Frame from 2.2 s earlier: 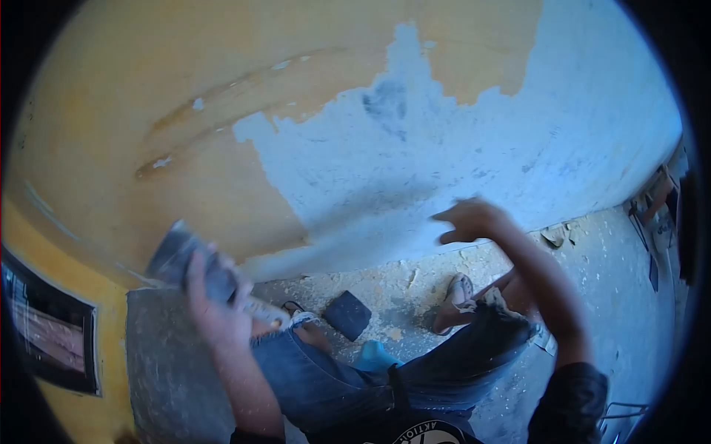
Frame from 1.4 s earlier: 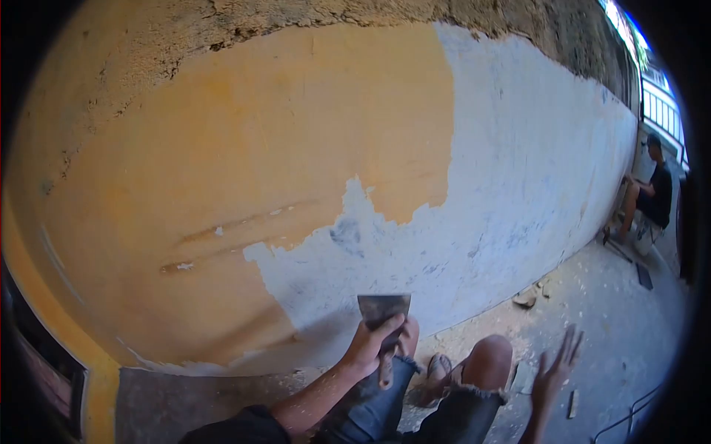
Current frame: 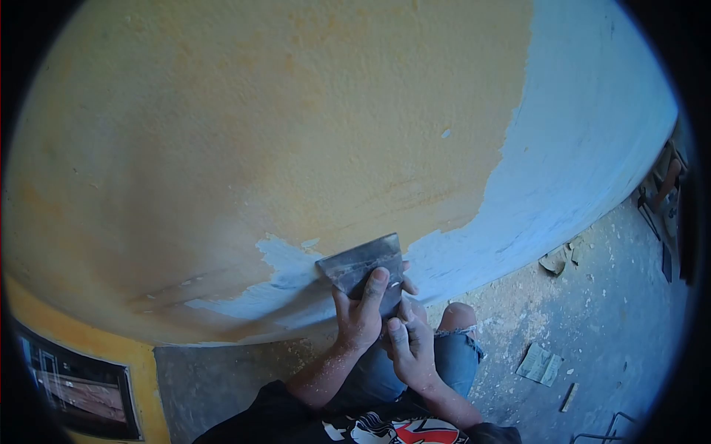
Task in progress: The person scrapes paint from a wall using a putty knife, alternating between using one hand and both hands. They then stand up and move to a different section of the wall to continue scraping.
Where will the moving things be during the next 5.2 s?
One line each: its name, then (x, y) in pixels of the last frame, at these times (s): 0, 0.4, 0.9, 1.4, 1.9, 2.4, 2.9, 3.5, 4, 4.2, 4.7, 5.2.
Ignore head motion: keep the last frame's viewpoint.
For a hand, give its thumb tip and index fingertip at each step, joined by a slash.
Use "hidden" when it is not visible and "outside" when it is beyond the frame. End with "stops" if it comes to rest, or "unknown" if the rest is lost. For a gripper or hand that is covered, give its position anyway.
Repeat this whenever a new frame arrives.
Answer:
wide metal putty knife with wooden handle: (375, 286) (377, 294) (380, 300) (379, 303) (375, 302) (419, 317) (407, 303) (393, 285) (447, 277) (446, 251) (464, 278) (464, 253)
left hand: (381, 271)/(395, 266) (384, 279)/(397, 273) (388, 285)/(400, 284) (387, 291)/(399, 287) (382, 287)/(390, 284) (424, 308)/(433, 297) (408, 291)/(412, 275) (397, 269)/(406, 254) (459, 266)/(463, 256) (446, 235)/(456, 219) (476, 263)/(481, 258) (471, 237)/(471, 221)
right hand: (393, 325)/(390, 304) (394, 329)/(389, 330) (392, 334)/(386, 345) (395, 341)/(389, 344) (391, 338)/(385, 342) (431, 350)/(424, 350) (428, 336)/(421, 338) (424, 328)/(417, 329) (463, 312)/(454, 314) (476, 296)/(465, 316) (481, 313)/(470, 322) (491, 296)/(482, 293)

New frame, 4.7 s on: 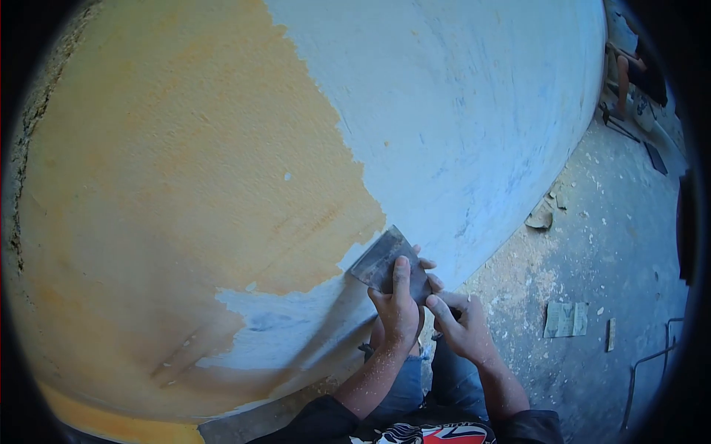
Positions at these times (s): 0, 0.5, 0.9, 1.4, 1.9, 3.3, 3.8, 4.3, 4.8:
wide metal putty knife with wooden handle: (403, 274) (373, 254) (433, 280) (468, 240) (451, 243) (331, 342) (292, 333) (281, 328) (283, 338)
left hand: (404, 258)/(414, 250) (366, 240)/(378, 224) (428, 278)/(440, 230) (453, 277)/(461, 259) (484, 230)/(469, 235) (311, 333)/(332, 322) (273, 319)/(294, 317) (259, 309)/(281, 309) (258, 318)/(281, 319)
right hand: (432, 300)/(431, 311) (415, 283)/(415, 283) (555, 317)/(524, 292) (561, 236)/(525, 257) (530, 239)/(508, 266) (358, 367)/(354, 357) (323, 361)/(325, 369) (306, 351)/(313, 360) (307, 365)/(309, 366)

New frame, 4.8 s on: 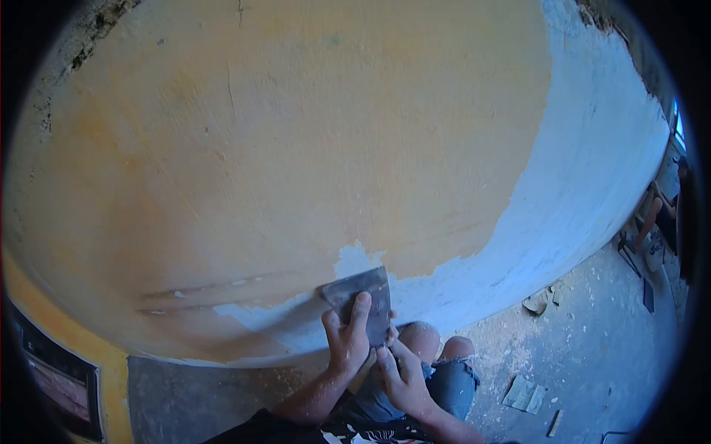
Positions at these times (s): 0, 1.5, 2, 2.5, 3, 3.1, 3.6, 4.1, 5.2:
wide metal putty knife with wooden handle: (369, 313) (362, 308) (361, 298) (381, 306) (383, 310) (387, 308) (390, 316) (389, 313) (382, 312)
left hand: (362, 286)/(376, 295) (358, 283)/(371, 292) (361, 272)/(372, 284) (379, 280)/(389, 291) (387, 287)/(392, 298) (390, 282)/(396, 293) (392, 299)/(395, 307) (391, 294)/(395, 305) (381, 290)/(389, 302)
right hand: (380, 346)/(374, 349) (373, 351)/(364, 362) (370, 343)/(364, 354) (389, 346)/(381, 353) (392, 345)/(387, 349) (394, 344)/(390, 351) (398, 349)/(392, 354) (397, 342)/(391, 356) (396, 347)/(386, 338)

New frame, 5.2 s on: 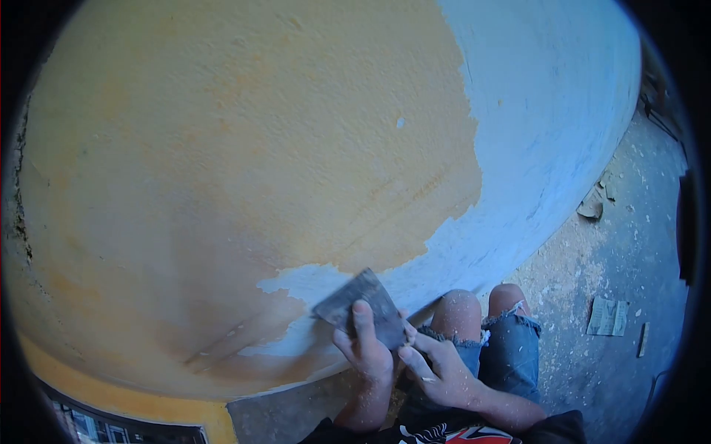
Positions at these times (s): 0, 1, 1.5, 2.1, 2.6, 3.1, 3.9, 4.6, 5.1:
wide metal putty knife with wooden handle: (374, 319) (353, 315) (354, 316) (351, 317) (346, 314) (343, 313) (379, 317) (378, 318) (422, 389)
left hand: (353, 302)/(378, 306) (328, 301)/(357, 304) (332, 300)/(360, 304) (330, 301)/(360, 306) (324, 298)/(346, 296) (328, 297)/(349, 297) (364, 301)/(387, 305) (355, 300)/(377, 298) (384, 354)/(416, 355)
right hand: (404, 353)/(398, 341) (388, 354)/(385, 347) (384, 348)/(387, 350) (385, 355)/(387, 355) (379, 355)/(379, 356) (376, 350)/(376, 353) (406, 353)/(404, 354) (412, 360)/(408, 347) (414, 421)/(409, 413)

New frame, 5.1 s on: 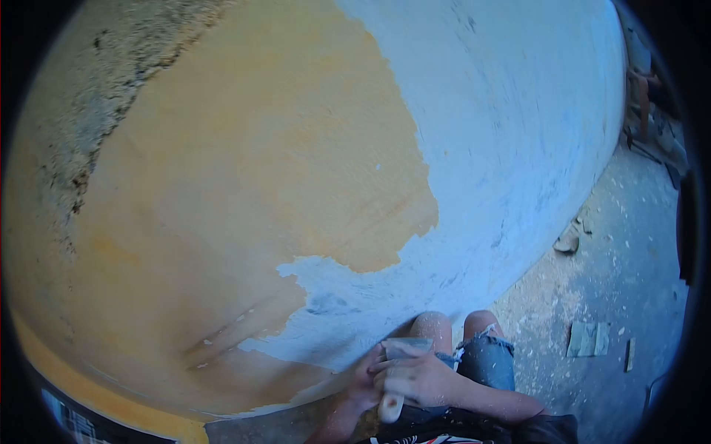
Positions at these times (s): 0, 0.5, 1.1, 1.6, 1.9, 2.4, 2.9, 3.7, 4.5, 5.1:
wide metal putty knife with wooden handle: (398, 375) (295, 352) (263, 321) (286, 306) (298, 308) (299, 310) (290, 322) (424, 362) (524, 348) hidden
left hand: (366, 351)/(394, 352) (326, 379)/(315, 359) (164, 390)/(205, 392) (200, 386)/(234, 386) (221, 393)/(250, 389) (223, 387)/(255, 381) (216, 410)/(254, 396) (434, 430)/(416, 421) (468, 331)/(468, 323) outside
right hand: (390, 397)/(386, 387) (311, 374)/(308, 356) (241, 326)/(256, 318) (256, 313)/(278, 315) (264, 324)/(285, 318) (282, 326)/(293, 318) (275, 330)/(290, 325) (454, 379)/(462, 356) (521, 360)/(529, 355) unknown

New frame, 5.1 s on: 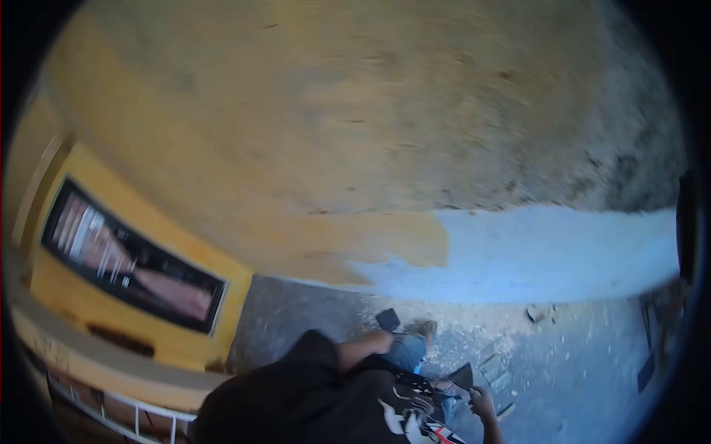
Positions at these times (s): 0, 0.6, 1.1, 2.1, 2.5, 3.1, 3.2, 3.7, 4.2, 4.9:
wide metal putty knife with wooden handle: (469, 387) (501, 432) (467, 410) outside outside (465, 369) (461, 344) (513, 292) hidden hidden
left hand: (387, 348)/(388, 347) (424, 360)/(433, 354) (99, 304)/(94, 287) (445, 431)/(448, 423) (461, 418)/(468, 416) (447, 335)/(457, 326) (448, 316)/(469, 319) (424, 331)/(420, 326) (461, 432)/(463, 436) (447, 415)/(448, 417)
right hand: (469, 394)/(472, 391) (492, 430)/(499, 421) (460, 417)/(466, 428) outside outside (466, 382)/(469, 378) (463, 353)/(468, 347) (516, 302)/(535, 305) (575, 356)/(582, 361) (570, 347)/(577, 352)

